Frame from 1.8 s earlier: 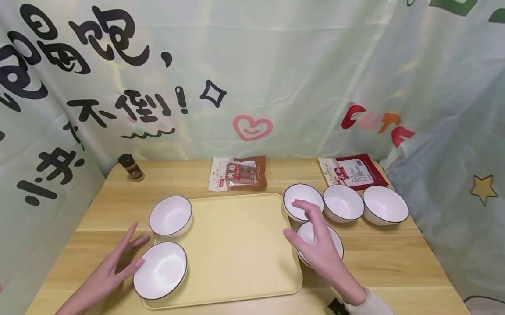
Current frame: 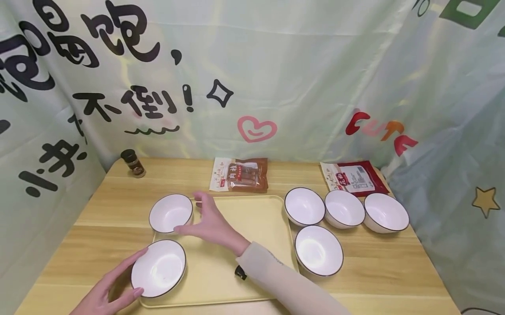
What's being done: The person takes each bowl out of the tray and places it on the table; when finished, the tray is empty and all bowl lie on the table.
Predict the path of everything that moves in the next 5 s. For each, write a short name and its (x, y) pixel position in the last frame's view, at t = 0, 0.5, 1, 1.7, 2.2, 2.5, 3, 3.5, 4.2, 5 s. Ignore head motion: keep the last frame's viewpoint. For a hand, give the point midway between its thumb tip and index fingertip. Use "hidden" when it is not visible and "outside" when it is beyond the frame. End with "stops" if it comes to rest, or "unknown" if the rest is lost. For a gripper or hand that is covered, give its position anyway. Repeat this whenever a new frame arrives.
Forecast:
white bowl with black rim: (171, 214) (171, 214) (170, 214) (171, 212) (179, 208) (185, 207) (203, 211) (234, 221) (280, 229) (338, 230)
right hand: (186, 212) (178, 214) (174, 213) (174, 213) (182, 209) (188, 208) (207, 212) (236, 221) (283, 230) (343, 232)

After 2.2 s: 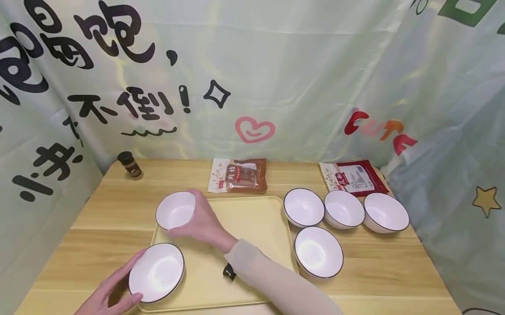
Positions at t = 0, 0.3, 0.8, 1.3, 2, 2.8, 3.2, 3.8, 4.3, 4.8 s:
white bowl with black rim: (177, 211) (183, 210) (201, 214) (232, 223) (279, 232) (337, 232) (365, 238) (372, 247) (367, 250) (365, 250)
right hand: (180, 212) (186, 210) (205, 214) (234, 223) (282, 232) (343, 234) (372, 238) (382, 246) (375, 249) (374, 248)

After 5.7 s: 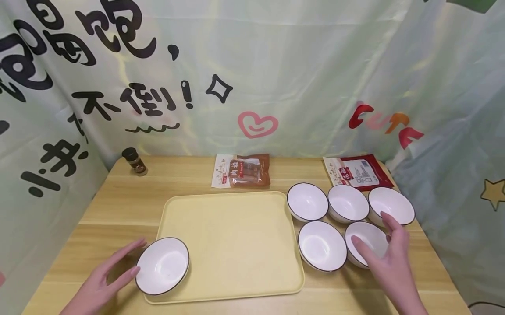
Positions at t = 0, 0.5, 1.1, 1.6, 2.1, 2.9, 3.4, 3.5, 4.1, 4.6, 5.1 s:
white bowl with black rim: (163, 266) (163, 266) (163, 266) (163, 266) (161, 267) (160, 272) (174, 263) (177, 262) (212, 253) (249, 232) (295, 221)
left hand: (146, 255) (142, 236) (157, 215) (169, 218) stops
right hand: (375, 226) (316, 228) (240, 248) (192, 263) (170, 268) (164, 273) (178, 265) (183, 262) (216, 253) (254, 233) (301, 222)

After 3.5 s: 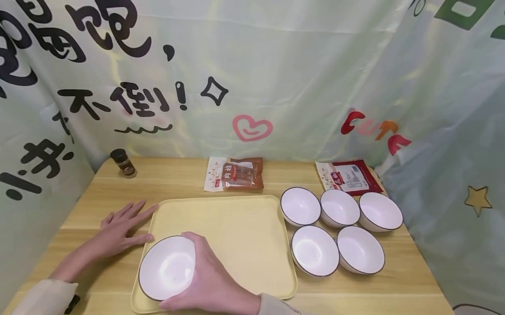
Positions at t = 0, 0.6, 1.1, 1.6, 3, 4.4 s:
white bowl with black rim: (168, 268) (205, 258) (243, 236) (289, 225) (395, 232) (408, 253)
right hand: (175, 268) (210, 258) (249, 237) (296, 225) (405, 231) (420, 253)

